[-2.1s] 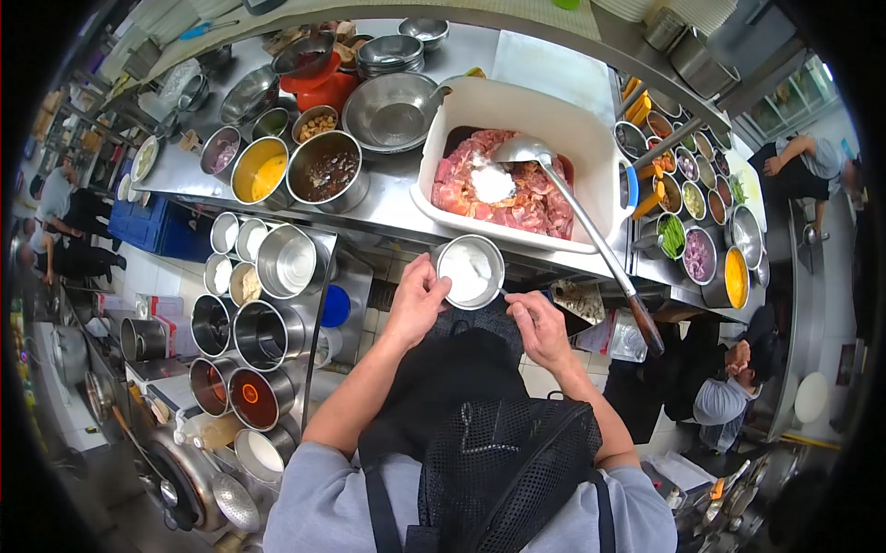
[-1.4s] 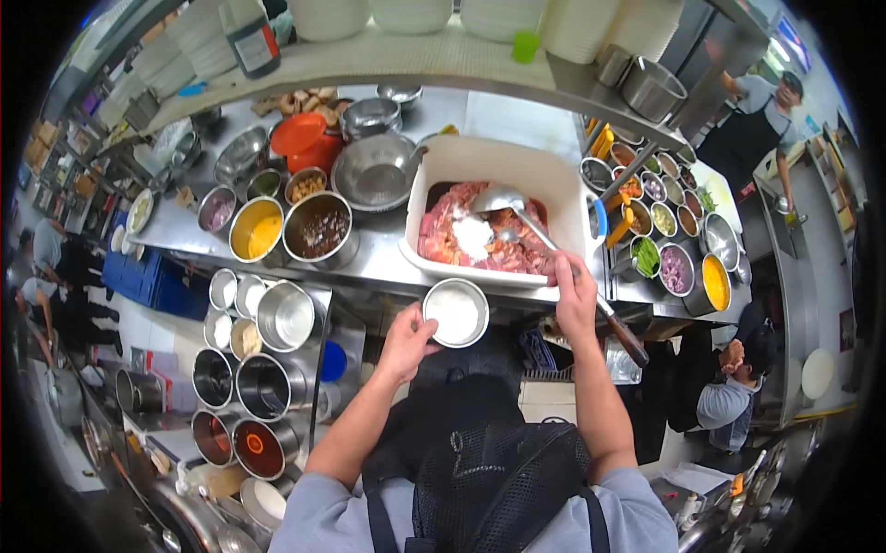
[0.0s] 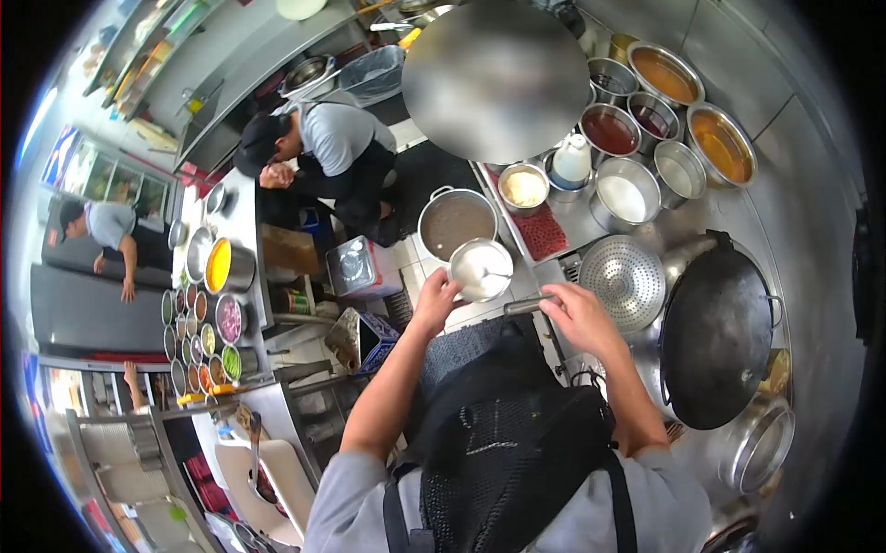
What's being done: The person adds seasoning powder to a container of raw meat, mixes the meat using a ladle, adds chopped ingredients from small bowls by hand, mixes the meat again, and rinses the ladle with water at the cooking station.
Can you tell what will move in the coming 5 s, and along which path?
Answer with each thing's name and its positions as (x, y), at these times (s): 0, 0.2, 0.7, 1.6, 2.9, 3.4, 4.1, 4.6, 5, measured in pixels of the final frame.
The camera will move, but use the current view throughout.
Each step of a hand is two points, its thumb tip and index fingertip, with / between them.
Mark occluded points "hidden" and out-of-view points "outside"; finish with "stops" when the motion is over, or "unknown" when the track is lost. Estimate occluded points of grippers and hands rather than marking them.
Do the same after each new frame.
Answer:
small steel bowl of white powder: (480, 270) (540, 236) (547, 227) hidden hidden hidden hidden hidden hidden
small metal spoon: (496, 275) (556, 244) (558, 231) hidden hidden hidden hidden hidden hidden
long steel ladle with wooden grip: (255, 449) (255, 449) (255, 449) (255, 449) (218, 438) (254, 444) (235, 446) (237, 448) (223, 454)
left hand: (462, 282)/(463, 279) (519, 242)/(515, 243) (513, 234)/(505, 241) (354, 522)/(358, 519) (286, 526)/(289, 518) stops
right hand: (546, 305)/(548, 291) (596, 304)/(598, 292) (587, 289)/(588, 278) (260, 457)/(251, 452) (202, 436)/(191, 437) (244, 446)/(234, 444) (235, 452)/(226, 446) (231, 459)/(224, 451) (216, 464)/(209, 459)

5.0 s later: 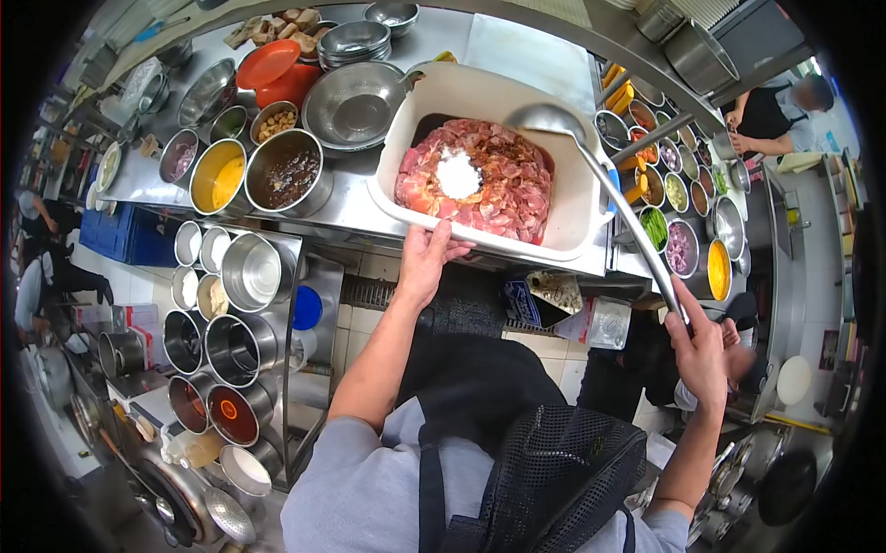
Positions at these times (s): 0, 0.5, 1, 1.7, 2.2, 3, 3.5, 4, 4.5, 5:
long steel ladle with wooden grip: (616, 198) (538, 176) (613, 174) (589, 231) (559, 222) (588, 239) (587, 190) (545, 219) (631, 290) (545, 242)
white plastic tub of raw meat: (490, 163) (489, 162) (489, 161) (490, 160) (491, 163) (495, 167) (499, 169) (498, 166) (505, 164) (507, 156)
left hand: (444, 218)/(452, 218) (444, 219)/(450, 214) (445, 220)/(451, 214) (444, 220)/(448, 209) (468, 221)/(446, 212) (444, 194)/(433, 175) (480, 231)/(426, 209) (459, 216)/(412, 193) (448, 176)/(410, 155) (452, 207)/(419, 177)
right hand: (671, 320)/(676, 283) (603, 233)/(595, 201) (683, 272)/(683, 238) (667, 305)/(661, 268) (633, 302)/(630, 266) (648, 312)/(645, 276) (619, 239)/(617, 207) (609, 303)/(600, 257) (698, 375)/(698, 331) (609, 333)/(606, 293)

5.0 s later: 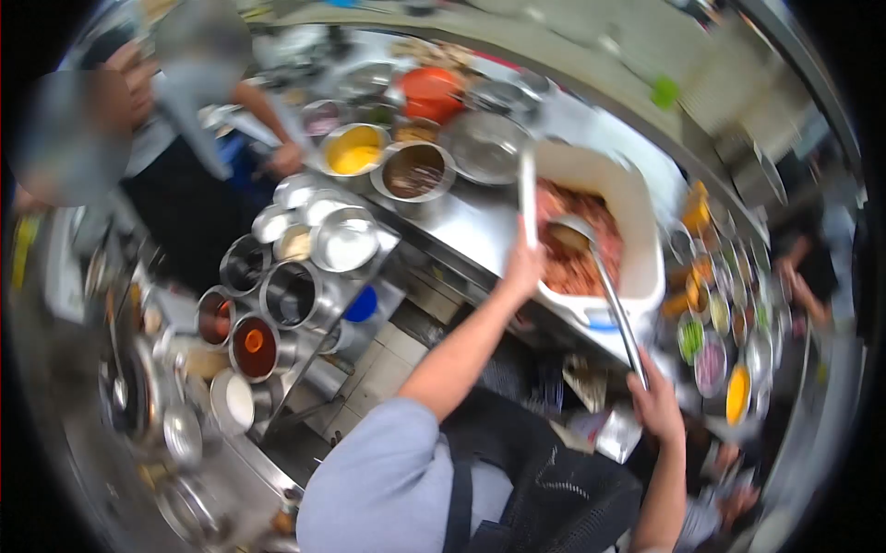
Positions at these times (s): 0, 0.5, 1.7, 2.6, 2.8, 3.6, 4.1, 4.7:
long steel ladle with wooden grip: (606, 288) (600, 251) (612, 291) (592, 270) (615, 309) (599, 308) (641, 268) (577, 253)
right hand: (633, 386)/(639, 354) (622, 297)/(618, 257) (635, 382)/(637, 333) (622, 362)/(623, 314) (638, 413)/(646, 365) (637, 409)/(640, 355) (632, 344)/(653, 313) (589, 313)/(595, 270)

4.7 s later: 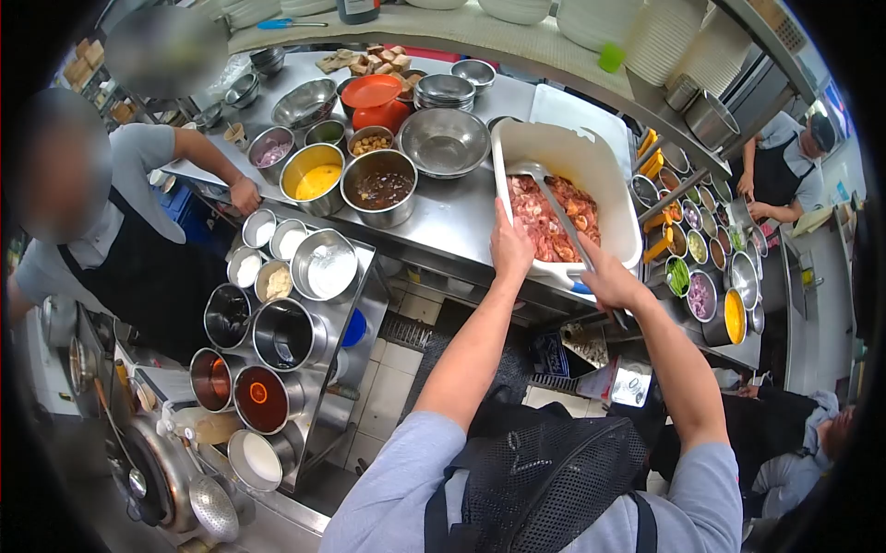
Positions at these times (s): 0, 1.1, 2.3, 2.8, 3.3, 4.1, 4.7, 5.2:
long steel ladle with wooden grip: (565, 224) (614, 254) (624, 249) (584, 225) (634, 238) (599, 240) (648, 286) (573, 245)
right hand: (590, 276)/(585, 235) (660, 325)/(641, 281) (635, 304)/(640, 281) (594, 271)/(600, 242) (655, 319)/(662, 280) (645, 311)/(635, 268) (708, 367)/(696, 320) (619, 320)/(606, 277)

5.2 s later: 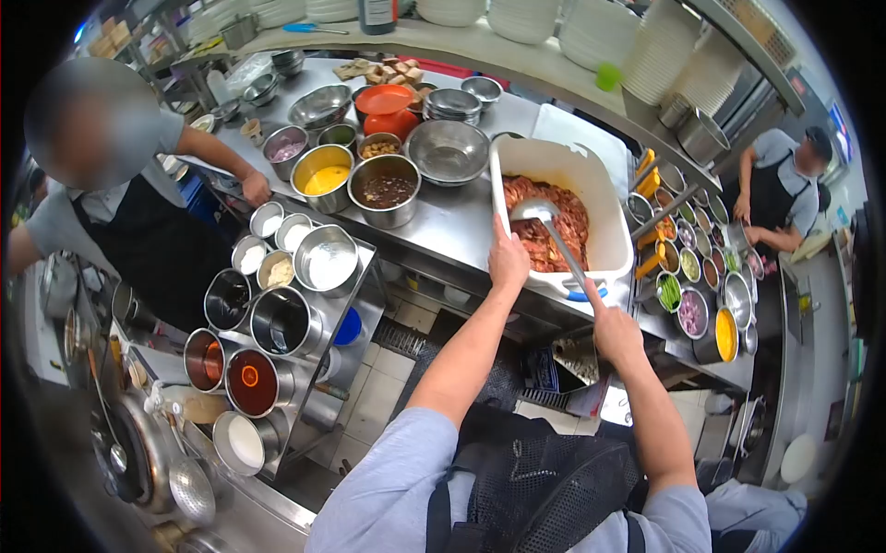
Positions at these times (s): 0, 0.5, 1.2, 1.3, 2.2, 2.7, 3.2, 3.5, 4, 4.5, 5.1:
long steel ladle with wooden grip: (562, 249) (594, 214) (630, 281) (641, 286) (625, 235) (587, 220) (568, 235) (589, 264) (609, 244) (593, 216) (602, 254)
white plastic tub of raw meat: (559, 214) (562, 216) (560, 216) (560, 216) (560, 214) (554, 211) (545, 208) (541, 214) (559, 213) stops
right hand: (605, 323)/(593, 280) (619, 280)/(615, 240) (699, 359)/(678, 314) (713, 352)/(686, 309) (635, 296)/(641, 268) (593, 245)/(596, 229) (591, 289)/(592, 257) (624, 349)/(625, 307) (620, 280)/(627, 264) (617, 260)/(624, 240) (613, 284)/(619, 284)

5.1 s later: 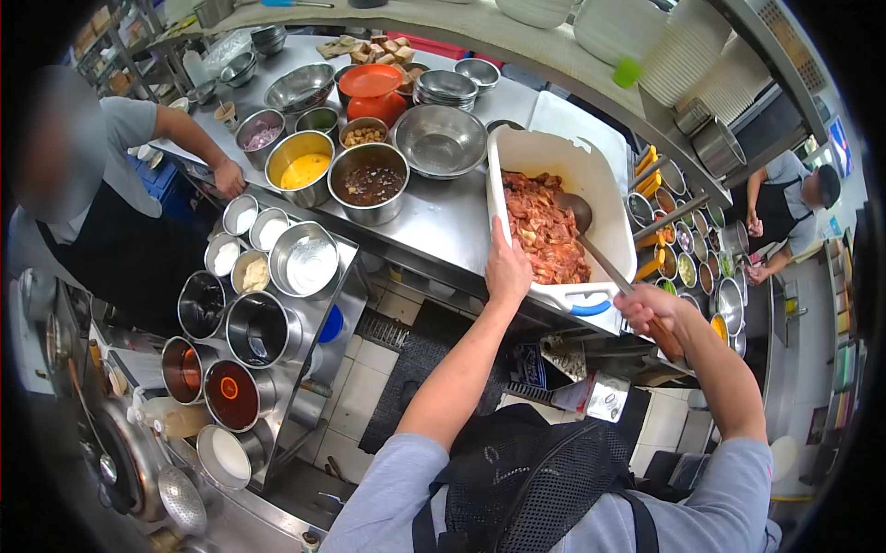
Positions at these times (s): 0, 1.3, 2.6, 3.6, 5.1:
long steel ladle with wooden grip: (609, 270) (606, 229) (669, 305) (604, 251) (614, 255)
right hand: (620, 302)/(626, 303) (620, 291)/(627, 263) (717, 377)/(717, 332) (650, 308)/(643, 273) (645, 329)/(645, 287)

